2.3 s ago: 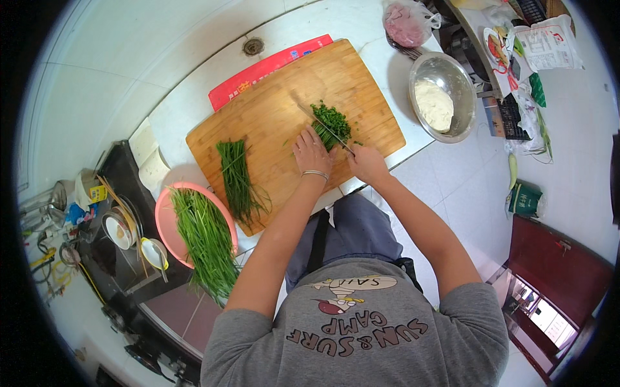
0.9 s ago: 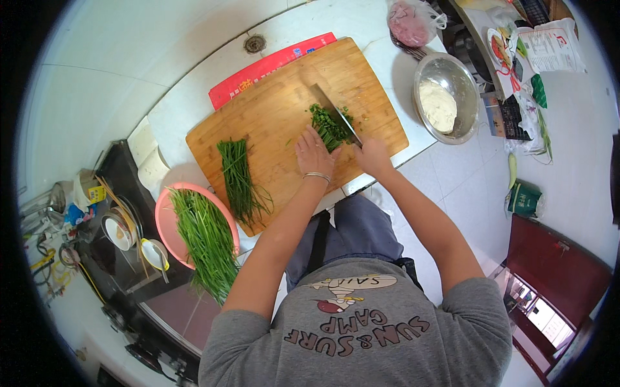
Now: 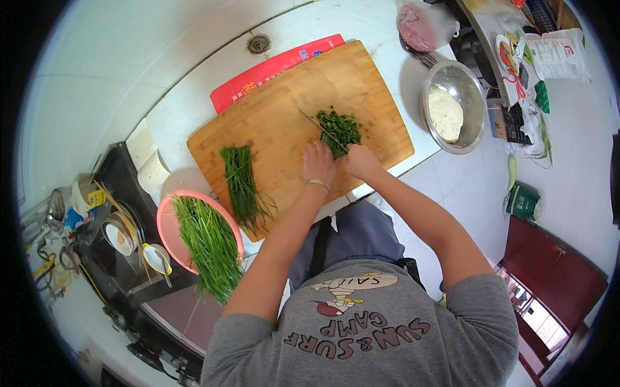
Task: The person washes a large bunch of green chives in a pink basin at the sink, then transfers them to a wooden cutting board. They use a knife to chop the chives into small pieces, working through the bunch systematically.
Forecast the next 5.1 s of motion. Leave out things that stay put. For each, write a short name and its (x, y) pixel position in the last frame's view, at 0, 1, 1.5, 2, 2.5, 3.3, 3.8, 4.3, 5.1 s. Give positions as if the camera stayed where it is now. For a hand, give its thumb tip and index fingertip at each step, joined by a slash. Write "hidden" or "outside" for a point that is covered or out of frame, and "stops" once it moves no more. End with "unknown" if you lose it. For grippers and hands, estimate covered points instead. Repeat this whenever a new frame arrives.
kitchen knife: (326, 133) (331, 135) (325, 119) (334, 132) (330, 131) (334, 121) (344, 127) (332, 137) (329, 141)
left hand: (336, 159)/(320, 141) (339, 155)/(321, 141) (337, 154)/(321, 139) (340, 150)/(321, 137) (341, 153)/(318, 138) (339, 152)/(319, 136) (341, 152)/(312, 130) (338, 153)/(312, 134) (332, 158)/(331, 148)
right hand: (349, 161)/(351, 157) (354, 163)/(357, 164) (346, 147)/(348, 145) (355, 159)/(360, 160) (356, 164)/(358, 161) (351, 152)/(355, 153) (362, 159)/(365, 160) (354, 163)/(360, 163) (353, 165)/(358, 163)

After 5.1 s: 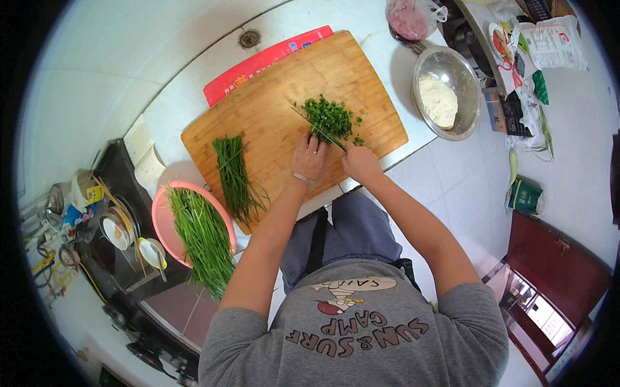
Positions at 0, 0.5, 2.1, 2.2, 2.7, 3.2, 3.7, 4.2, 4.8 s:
kitchen knife: (322, 131) (322, 131) (327, 130) (327, 130) (326, 132) (329, 125) (325, 132) (323, 133) (328, 143)
right hand: (346, 155)/(351, 153) (346, 156)/(351, 153) (349, 155)/(355, 156) (349, 155)/(354, 156) (343, 155)/(350, 155) (350, 150)/(356, 153) (348, 159)/(353, 158) (345, 157)/(351, 157) (352, 166)/(356, 160)

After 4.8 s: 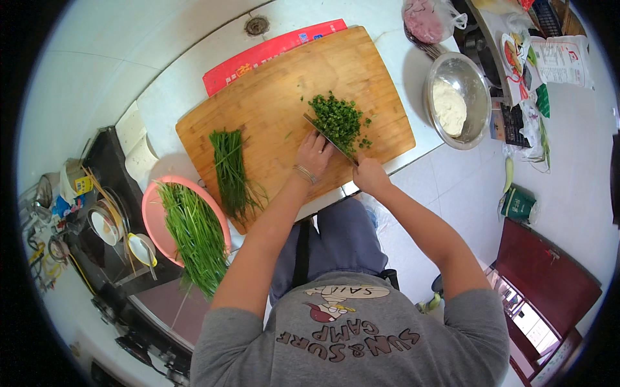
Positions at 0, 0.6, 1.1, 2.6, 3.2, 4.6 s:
kitchen knife: (331, 140) (327, 134) (326, 122) (321, 119) (334, 133) (322, 122)
right hand: (355, 166)/(359, 160) (349, 159)/(353, 157) (347, 149)/(350, 148) (346, 146)/(348, 145) (352, 155)/(356, 153) (346, 152)/(350, 151)

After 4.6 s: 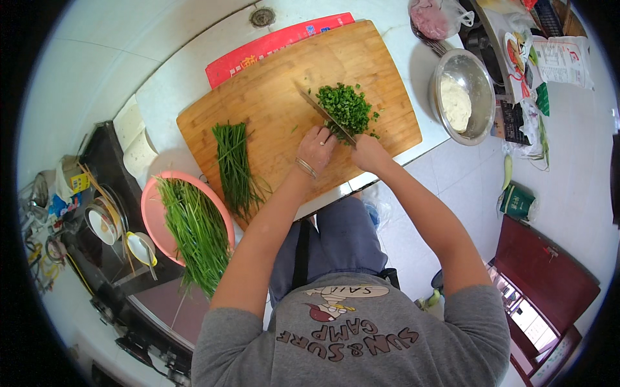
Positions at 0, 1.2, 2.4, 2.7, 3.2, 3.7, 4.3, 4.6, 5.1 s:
right hand: (354, 150)/(357, 148) (359, 155)/(363, 155) (347, 150)/(347, 144) (351, 144)/(353, 142) (358, 153)/(362, 154) (352, 147)/(355, 147) (344, 141)/(347, 138) (353, 140)/(356, 141) (357, 153)/(360, 153)

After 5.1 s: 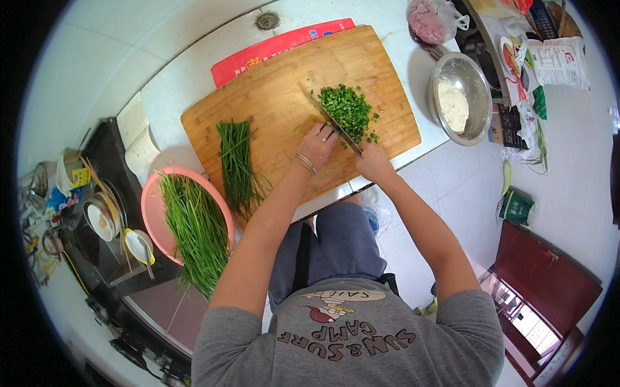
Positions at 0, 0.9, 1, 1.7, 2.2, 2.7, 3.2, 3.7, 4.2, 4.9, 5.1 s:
kitchen knife: (336, 125) (335, 125) (329, 119) (337, 125) (330, 121) (321, 110) (331, 116) (330, 124) (327, 121) (334, 120) (334, 125)
right hand: (358, 153)/(361, 154) (355, 157)/(358, 156) (351, 153)/(353, 152) (357, 157)/(359, 157) (354, 156)/(358, 156) (344, 148)/(344, 145) (350, 146)/(353, 145) (352, 156)/(353, 154) (347, 157)/(350, 155) (355, 149)/(359, 150) (355, 154)/(358, 157)

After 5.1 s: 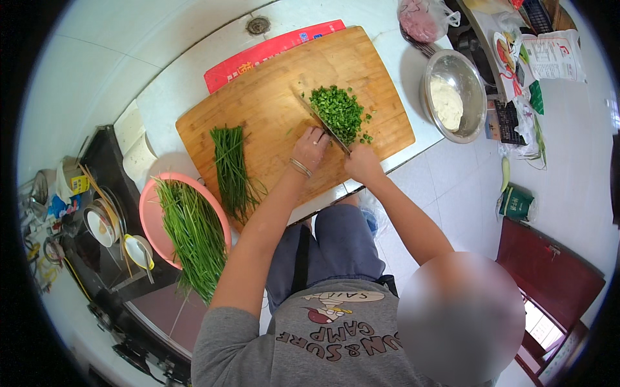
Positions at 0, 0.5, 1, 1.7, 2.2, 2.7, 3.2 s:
kitchen knife: (326, 127) (313, 116) (324, 111) (323, 127) (321, 127) (324, 129) (317, 127)
right hand: (349, 155)/(352, 158) (335, 150)/(339, 147) (340, 141)/(344, 141) (345, 160)/(348, 158) (344, 157)/(345, 154) stops

